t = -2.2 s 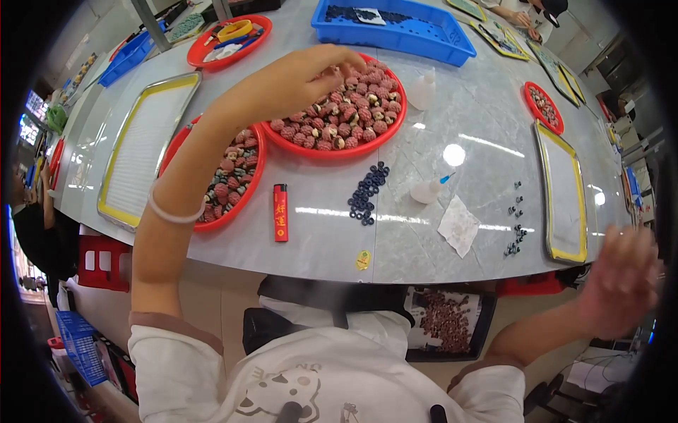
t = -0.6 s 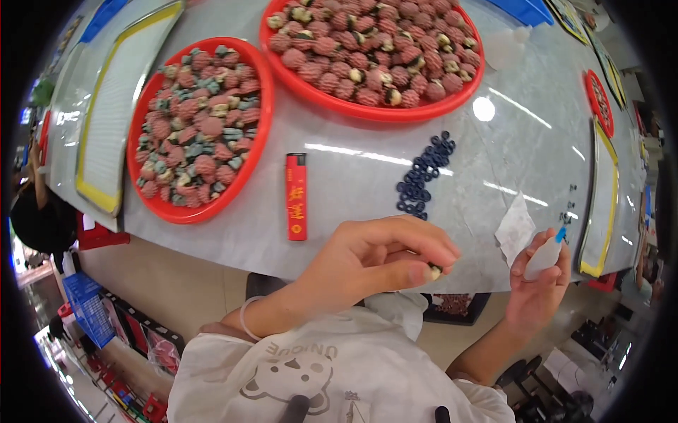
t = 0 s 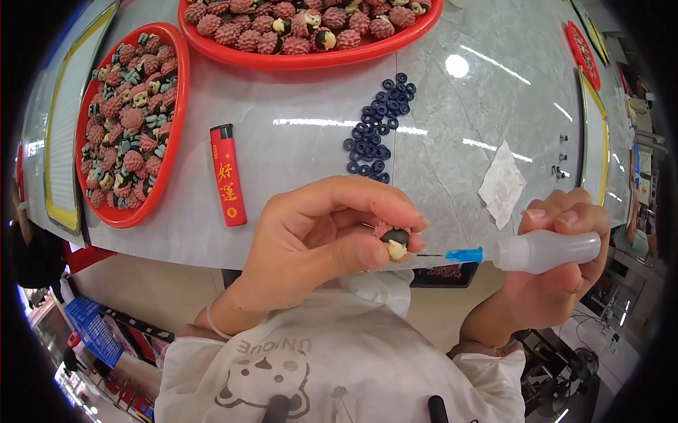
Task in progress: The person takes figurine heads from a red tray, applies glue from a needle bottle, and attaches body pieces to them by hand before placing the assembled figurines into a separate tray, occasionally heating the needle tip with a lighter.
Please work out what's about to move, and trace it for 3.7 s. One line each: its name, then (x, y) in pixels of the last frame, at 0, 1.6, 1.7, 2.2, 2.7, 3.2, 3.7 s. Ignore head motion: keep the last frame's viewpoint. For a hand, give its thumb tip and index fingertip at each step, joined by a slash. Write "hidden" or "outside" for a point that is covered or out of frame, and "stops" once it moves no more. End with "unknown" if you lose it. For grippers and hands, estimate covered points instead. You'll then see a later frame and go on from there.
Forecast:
glue bottle with blue needle tip: (540, 252) (522, 160) (494, 150) stops
pink-haired figurine head: hidden (410, 228) (395, 227) (396, 228) (410, 227) (398, 233) (407, 230)
small blue-gray figurine body: (555, 170) hidden hidden (557, 170) (504, 275) (450, 253) (433, 234)
right hand: (573, 291)/(565, 208) (500, 179)/(541, 156) (481, 170)/(512, 138) (559, 179)/(562, 166) (506, 271)/(515, 264) (453, 268)/(461, 242) (420, 257)/(453, 226)

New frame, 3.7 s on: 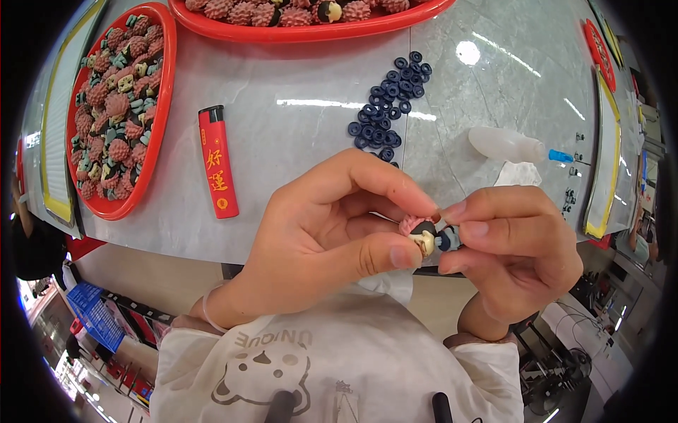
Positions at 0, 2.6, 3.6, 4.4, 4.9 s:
glue bottle with blue needle tip: (510, 146) (575, 189) (540, 292) (529, 154) (526, 151)
pink-haired figurine head: hidden (405, 242) (406, 229) stops
left hand: (430, 262)/(410, 197) (409, 259)/(424, 210) (389, 232)/(387, 191) (413, 255)/(402, 212) (411, 286)/(409, 234)
right hand: (432, 263)/(473, 233) (603, 208)/(577, 148) (528, 355)/(578, 260) (514, 173)/(556, 148) (578, 177)/(591, 165)

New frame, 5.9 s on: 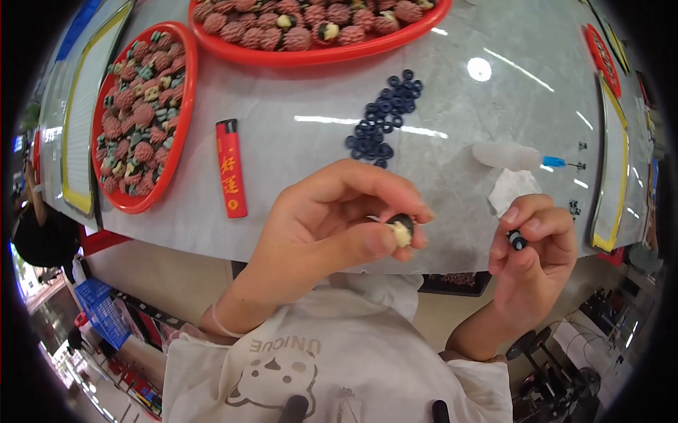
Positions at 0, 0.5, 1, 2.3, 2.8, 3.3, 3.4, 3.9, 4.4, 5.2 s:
red lighter: (231, 169) (231, 169) (231, 169) (231, 169) (231, 169) (231, 169) (231, 169) (231, 169) (228, 183) (524, 242)
pink-haired figurine head: (399, 229) (404, 238) (408, 252) (412, 264) (401, 256) hidden hidden hidden hidden hidden
small blue-gray figurine body: (516, 240) (429, 243) (413, 249) (410, 285) (419, 274) hidden hidden hidden hidden hidden
left hand: (410, 240)/(400, 203) (414, 247)/(407, 211) (409, 258)/(407, 221) (423, 294)/(426, 253) (417, 298)/(422, 255) (172, 152)/(181, 122) (168, 142)/(177, 113) (118, 107)/(123, 84) (127, 99)/(119, 82) (120, 104)/(107, 94)
right hand: (523, 256)/(526, 228) (425, 269)/(469, 232) (407, 269)/(438, 259) (388, 308)/(429, 238) (369, 287)/(423, 236) (432, 250)/(442, 235) (433, 244)/(438, 232) (329, 263)/(300, 252) (263, 204)/(256, 190) (505, 246)/(495, 200)

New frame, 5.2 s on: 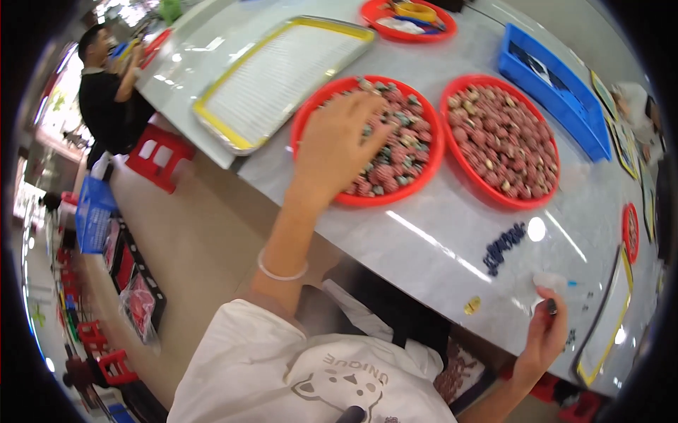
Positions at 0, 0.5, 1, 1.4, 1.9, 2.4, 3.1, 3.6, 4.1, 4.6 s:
red lighter: (551, 313) (580, 307) (583, 302) (584, 293) (583, 291) (582, 291) (582, 291) (582, 306) (471, 271) (430, 236)
left hand: (356, 112)/(345, 91) (374, 119)/(370, 97) unknown
right hand: (544, 310)/(540, 293) (592, 294)/(571, 312) (600, 292)/(579, 291) (599, 280)/(579, 297) (597, 281)/(579, 297) (597, 279)/(578, 294) (597, 278)/(578, 298) (596, 297)/(583, 298) (467, 297)/(476, 263) (544, 311)/(558, 298)

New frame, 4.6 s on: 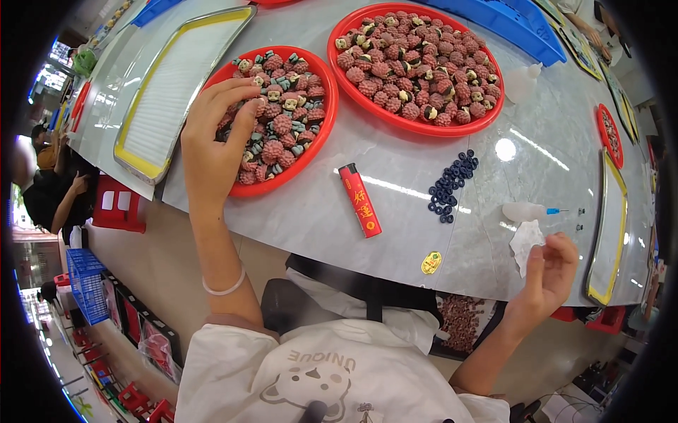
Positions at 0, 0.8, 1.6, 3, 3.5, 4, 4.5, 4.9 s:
glue bottle with blue needle tip: (525, 211) (524, 214) (524, 214) (524, 214) (524, 214) (524, 214) (541, 212) (558, 203)
right hand: (530, 252)/(543, 235) (520, 221)/(531, 205) unknown

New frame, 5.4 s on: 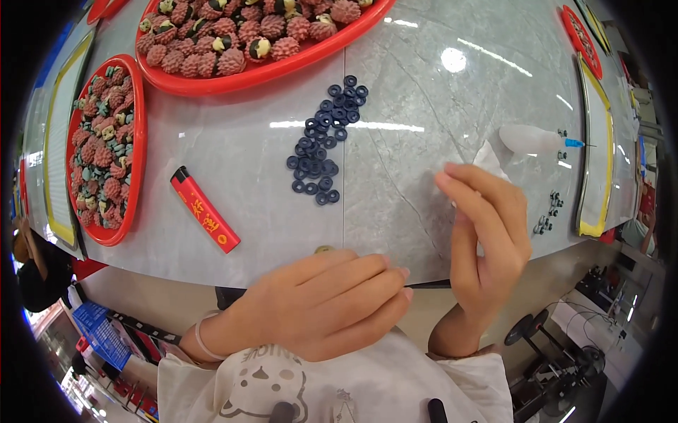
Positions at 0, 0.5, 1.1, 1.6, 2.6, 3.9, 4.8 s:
right hand: (461, 216)/(451, 185) (461, 205)/(452, 179) (449, 204)/(446, 189) (461, 198)/(455, 180) (471, 189)/(450, 151) (427, 149)/(436, 143) (441, 140)/(446, 138)

